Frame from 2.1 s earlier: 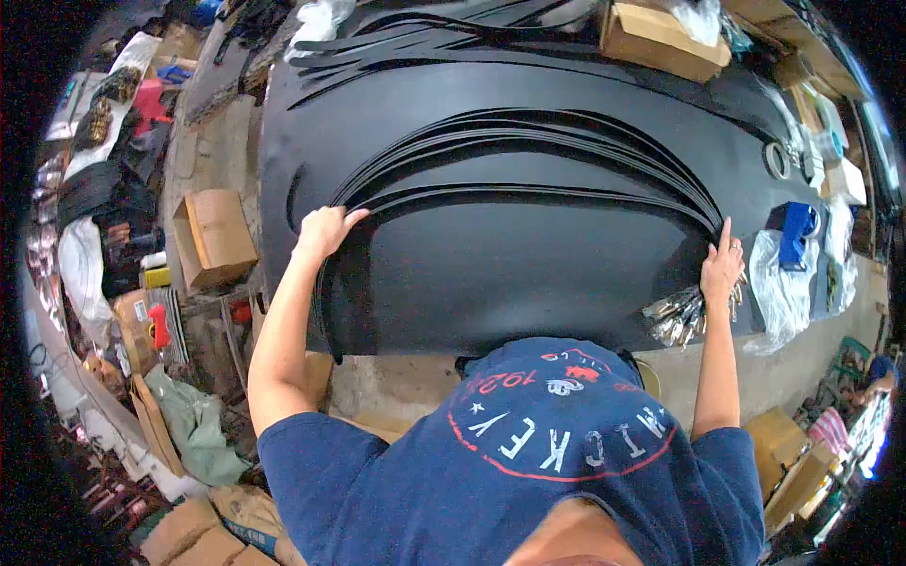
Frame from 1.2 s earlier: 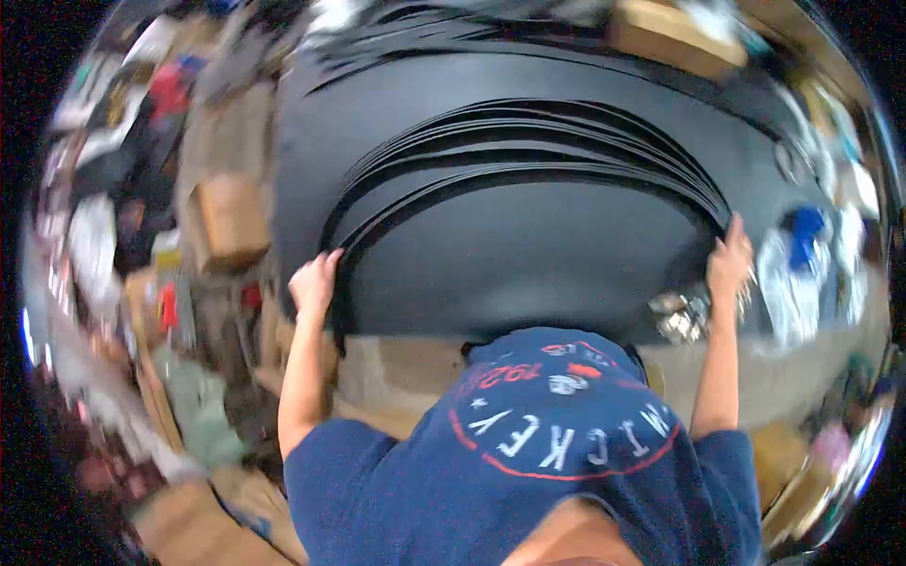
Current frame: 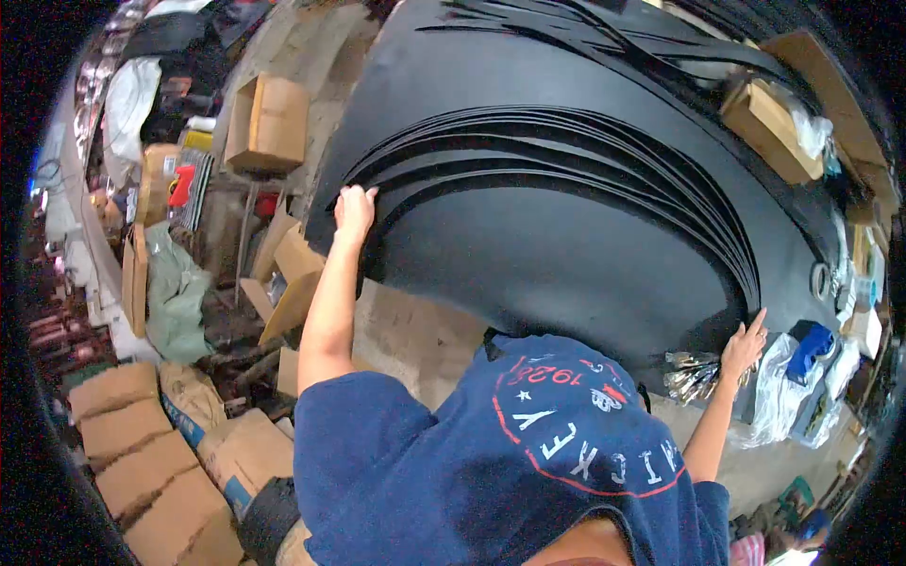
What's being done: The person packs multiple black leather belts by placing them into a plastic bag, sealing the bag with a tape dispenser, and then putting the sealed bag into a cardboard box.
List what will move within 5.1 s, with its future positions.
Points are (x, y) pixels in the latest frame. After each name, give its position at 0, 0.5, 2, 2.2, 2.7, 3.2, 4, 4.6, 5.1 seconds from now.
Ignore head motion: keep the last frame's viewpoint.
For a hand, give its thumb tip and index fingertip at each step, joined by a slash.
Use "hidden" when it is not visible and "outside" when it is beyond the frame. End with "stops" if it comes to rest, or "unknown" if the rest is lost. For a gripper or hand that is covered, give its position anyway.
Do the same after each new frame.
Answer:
bundle of black leather belts: (573, 146) (673, 183) (733, 203) (734, 200) (732, 217) (741, 216) (758, 222) (761, 221) (750, 192)
left hand: (375, 188)/(358, 195) (620, 232)/(663, 174) (721, 310)/(767, 298) (731, 318)/(767, 292) (725, 336)/(779, 298) (716, 333)/(780, 301) (712, 323)/(776, 299) (713, 319)/(772, 306) (711, 321)/(777, 296)
right hand: (744, 324)/(766, 307) (741, 325)/(766, 311) (713, 352)/(736, 368) (747, 366)/(761, 374) (761, 380)/(767, 374) (775, 360)/(782, 354) (762, 322)/(776, 320) (758, 324)/(768, 330) (766, 322)/(782, 323)

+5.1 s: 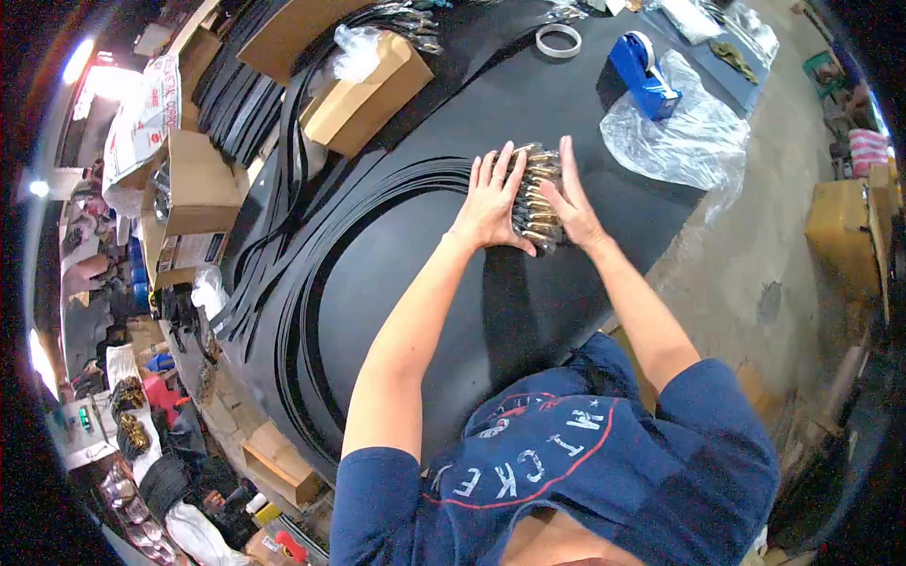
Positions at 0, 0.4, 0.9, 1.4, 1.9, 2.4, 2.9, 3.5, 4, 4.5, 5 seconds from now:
bundle of black leather belts: (382, 190) (374, 194) (382, 187) (380, 191) (402, 219) (402, 233) (349, 264) (378, 245) (374, 248) (382, 244) (382, 239)
left hand: (530, 250)/(523, 151) (516, 247)/(523, 147) (516, 243)/(525, 148) (510, 240)/(527, 151) (558, 217)/(519, 143) (575, 235)/(531, 150) (571, 237)/(531, 158) (556, 220)/(516, 151) (502, 210)/(466, 172) (515, 197)/(501, 169) (526, 205)/(513, 205)
right hand: (543, 185)/(568, 140) (561, 164)/(581, 130) (514, 198)/(561, 129) (531, 234)/(525, 147) (570, 213)/(591, 140) (588, 214)/(594, 149) (586, 237)/(522, 161) (572, 219)/(518, 157) (558, 212)/(534, 142) (536, 239)/(570, 180) (536, 239)/(572, 185)

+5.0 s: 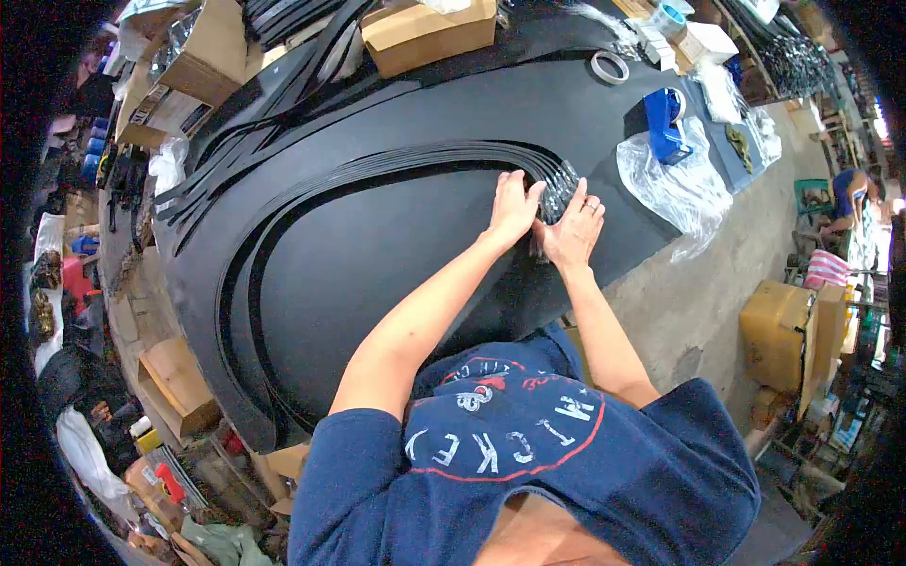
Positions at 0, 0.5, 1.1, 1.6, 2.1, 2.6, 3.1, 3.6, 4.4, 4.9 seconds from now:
bundle of black leather belts: (389, 161) (384, 155) (369, 158) (361, 164) (342, 173) (329, 178) (338, 214) (335, 233) (362, 211) (394, 226)
left hand: (539, 182)/(524, 179) (516, 196)/(513, 183) (507, 196)/(506, 184) (512, 196)/(507, 190) (516, 159)/(509, 146) (435, 158)/(432, 121) (406, 202)/(392, 171) (403, 230)/(387, 222) (403, 227)/(396, 210) (393, 225)/(394, 215)
right hand: (535, 215)/(587, 180) (554, 235)/(545, 220) (548, 243)/(485, 229) (529, 250)/(465, 226) (524, 252)/(467, 229) (503, 249)/(468, 198) (437, 240)/(442, 177) (410, 227)/(446, 175) (451, 220)/(417, 253) (456, 252)/(402, 264)

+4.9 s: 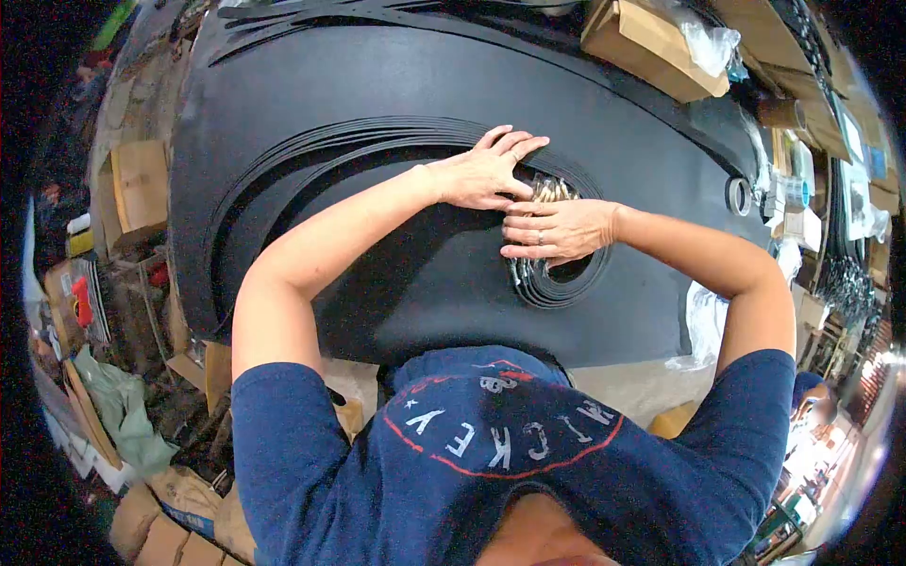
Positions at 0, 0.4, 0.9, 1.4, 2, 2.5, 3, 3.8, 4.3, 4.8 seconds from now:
bundle of black leather belts: (517, 205) (511, 208) (516, 203) (547, 217) (566, 229) (578, 197) (589, 208) stops
small clear plastic packet: hidden hidden hidden hidden (291, 114) (291, 114) (389, 77) (683, 125) (679, 115) (675, 131)
left hand: (516, 204)/(522, 194) (514, 159)/(541, 134) (499, 161)/(528, 138) (528, 169)/(541, 140) (556, 204)/(524, 148) (562, 201)/(536, 150) (552, 207)/(529, 154) (555, 202)/(543, 152) stops
right hand: (554, 270)/(506, 253) (511, 246)/(498, 197) (519, 216)/(540, 168) (562, 197)/(599, 174) (580, 190)/(623, 170) (325, 113)/(310, 71) (379, 94)/(392, 77) (689, 127)/(699, 132) (684, 119)/(694, 125) (681, 120)/(693, 113)

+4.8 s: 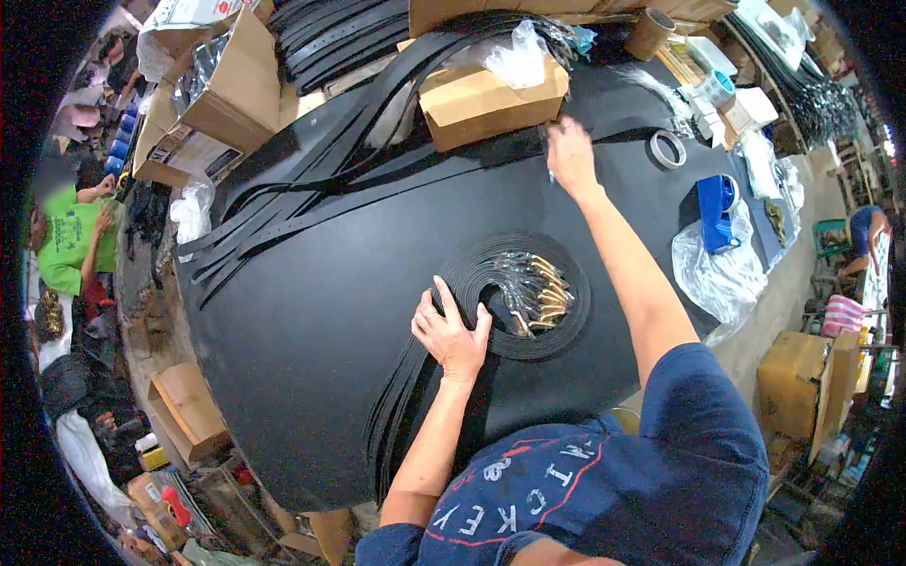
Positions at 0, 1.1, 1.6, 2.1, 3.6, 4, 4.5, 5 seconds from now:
bundle of black leather belts: (512, 296) (521, 302) (515, 301) (498, 348) (502, 345) (527, 364) stops
left hand: (480, 306)/(438, 278) (481, 307)/(438, 280) (480, 306)/(436, 280) (487, 307)/(493, 236) (456, 353)/(405, 320) (501, 332)/(520, 260) (503, 329)/(506, 262) (482, 349)/(455, 296)
right hand: (554, 139)/(559, 123) (501, 237)/(499, 189) (527, 258)/(529, 226) (537, 357)/(567, 306) (510, 301)/(508, 249) (568, 359)/(606, 314) (534, 329)/(515, 280) (534, 326)/(515, 280)

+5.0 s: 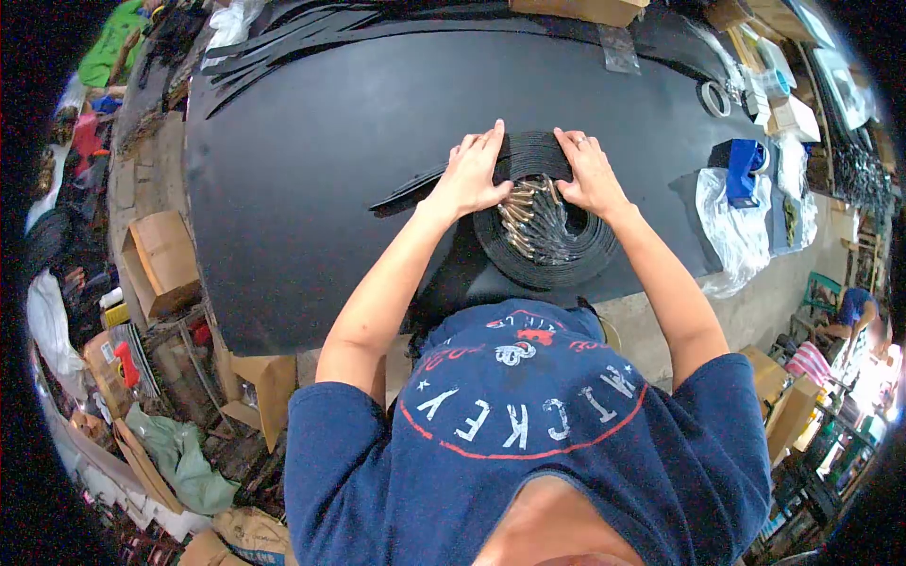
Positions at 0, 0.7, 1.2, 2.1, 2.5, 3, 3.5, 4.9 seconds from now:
bundle of black leather belts: (542, 215) (546, 218) (546, 220) (563, 217) (553, 210) (548, 214) (553, 223) (540, 217)
blue tape dispenser: (745, 173) (745, 173) (745, 173) (746, 170) (763, 140) (756, 133) stops
large clear plastic bag: (735, 229) (735, 229) (735, 229) (735, 229) (735, 229) (735, 229) (716, 201) (397, 81)
left hand: (507, 184)/(497, 122) (506, 182)/(495, 106) (505, 183)/(494, 104) (520, 181)/(517, 126) (517, 183)/(516, 130) (507, 183)/(513, 132) (507, 183)/(504, 135) (504, 183)/(484, 127)
right hand: (562, 181)/(559, 129) (527, 195)/(516, 129) (516, 187)/(500, 141) (734, 183)/(749, 194) (757, 157)/(769, 162) (738, 185)/(761, 171) (669, 153)/(667, 129) (549, 146)/(534, 119)

